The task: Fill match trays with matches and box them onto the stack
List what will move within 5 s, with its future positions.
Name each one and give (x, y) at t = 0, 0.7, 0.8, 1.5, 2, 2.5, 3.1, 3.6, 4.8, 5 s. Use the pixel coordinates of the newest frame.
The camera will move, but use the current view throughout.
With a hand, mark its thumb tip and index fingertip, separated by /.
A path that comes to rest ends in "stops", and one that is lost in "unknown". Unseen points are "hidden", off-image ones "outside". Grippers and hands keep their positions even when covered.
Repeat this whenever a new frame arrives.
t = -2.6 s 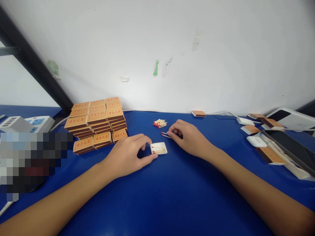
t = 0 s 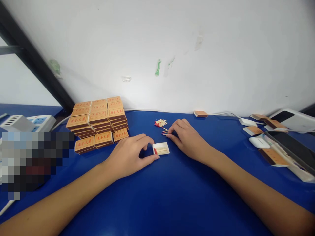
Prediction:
few red-tipped matches: (166, 134) (160, 147) (160, 148) hidden hidden hidden hidden hidden hidden hidden
few red-tipped matches: hidden hidden hidden (166, 132) (166, 131) (157, 145) hidden hidden hidden hidden
few red-tipped matches: hidden hidden hidden hidden hidden hidden (164, 128) (164, 126) (158, 143) (158, 144)
right hand: (169, 133)/(169, 136) (164, 141)/(164, 145) (164, 142)/(162, 145) (172, 131)/(172, 133) (172, 131)/(172, 133) (163, 144)/(163, 146) (171, 127)/(170, 128) (169, 126)/(167, 125) (165, 138)/(165, 142) (164, 138)/(164, 141)

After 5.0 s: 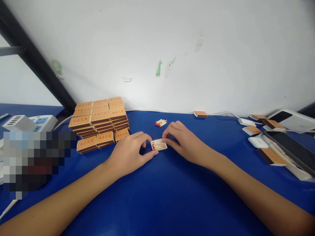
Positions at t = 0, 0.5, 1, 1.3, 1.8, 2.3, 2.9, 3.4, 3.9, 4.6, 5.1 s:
few red-tipped matches: hidden (163, 126) (163, 127) (165, 129) (166, 131) (168, 135) (169, 134) (165, 131) (158, 146) hidden hidden
right hand: (165, 138)/(165, 141) (168, 127)/(164, 126) (167, 128)/(166, 128) (167, 128)/(164, 128) (169, 130)/(169, 132) (171, 134)/(173, 136) (172, 134)/(175, 137) (170, 133)/(170, 134) (164, 144)/(165, 147) (169, 138)/(171, 137) (172, 132)/(172, 136)

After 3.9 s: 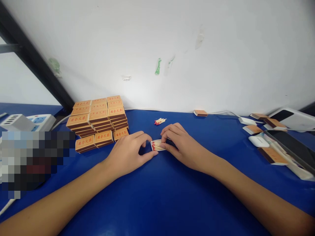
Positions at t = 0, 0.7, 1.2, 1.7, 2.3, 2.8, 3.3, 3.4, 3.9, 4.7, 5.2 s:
few red-tipped matches: (168, 137) (169, 135) (169, 133) (173, 129) (168, 134) (165, 137) (159, 145) (159, 145) hidden hidden hidden
right hand: (163, 143)/(164, 146) (168, 137)/(170, 136) (172, 131)/(171, 135) (174, 125)/(171, 124) (170, 133)/(171, 134) (168, 136)/(169, 138) (165, 143)/(165, 144) (165, 143)/(166, 145) (164, 143)/(162, 145) (163, 147)/(164, 146) (166, 133)/(162, 131)

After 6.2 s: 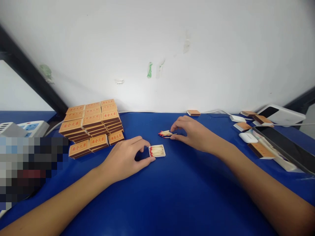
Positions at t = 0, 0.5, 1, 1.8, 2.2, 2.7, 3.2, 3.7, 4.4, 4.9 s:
few red-tipped matches: (167, 137) (169, 136) (171, 138) (172, 138) (170, 139) (162, 142) (156, 148) hidden hidden hidden
right hand: (171, 135)/(171, 133) (174, 135)/(176, 136) (178, 135)/(180, 139) (178, 135)/(179, 138) (173, 139)/(177, 140) (167, 140)/(169, 144) (164, 143)/(165, 146) (170, 133)/(172, 135) stops

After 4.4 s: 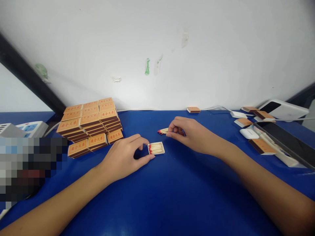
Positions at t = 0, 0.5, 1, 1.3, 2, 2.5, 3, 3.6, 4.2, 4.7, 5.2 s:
few red-tipped matches: (163, 133) (163, 133) (161, 133) (161, 133) (161, 135) (160, 136) (154, 145) hidden hidden hidden hidden
few red-tipped matches: hidden hidden hidden hidden hidden hidden hidden (164, 133) (163, 134) (155, 146) hidden
right hand: (168, 133)/(171, 136) (168, 132)/(171, 135) (168, 134)/(171, 137) (167, 134)/(171, 138) (166, 136)/(172, 139) (165, 137)/(170, 140) (159, 147)/(163, 151) (169, 132)/(169, 132) (167, 134)/(171, 137) (163, 143)/(163, 146) (170, 134)/(174, 137)

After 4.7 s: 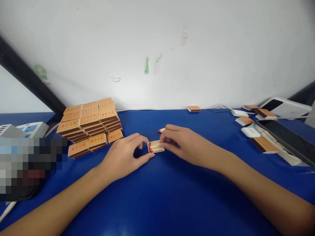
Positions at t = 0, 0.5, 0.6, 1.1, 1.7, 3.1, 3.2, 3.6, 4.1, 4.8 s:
red-tipped match: hidden (166, 135) (166, 136) (166, 137) (156, 146) hidden hidden hidden hidden hidden
few red-tipped matches: hidden hidden hidden hidden hidden (164, 133) (164, 133) (164, 133) (155, 145) hidden
right hand: (163, 143)/(164, 145) (170, 133)/(175, 137) (170, 134)/(175, 137) (170, 134)/(173, 139) (162, 143)/(162, 146) (168, 132)/(168, 134) (168, 132)/(169, 135) (169, 132)/(171, 136) (160, 142)/(162, 147) (170, 133)/(171, 134)

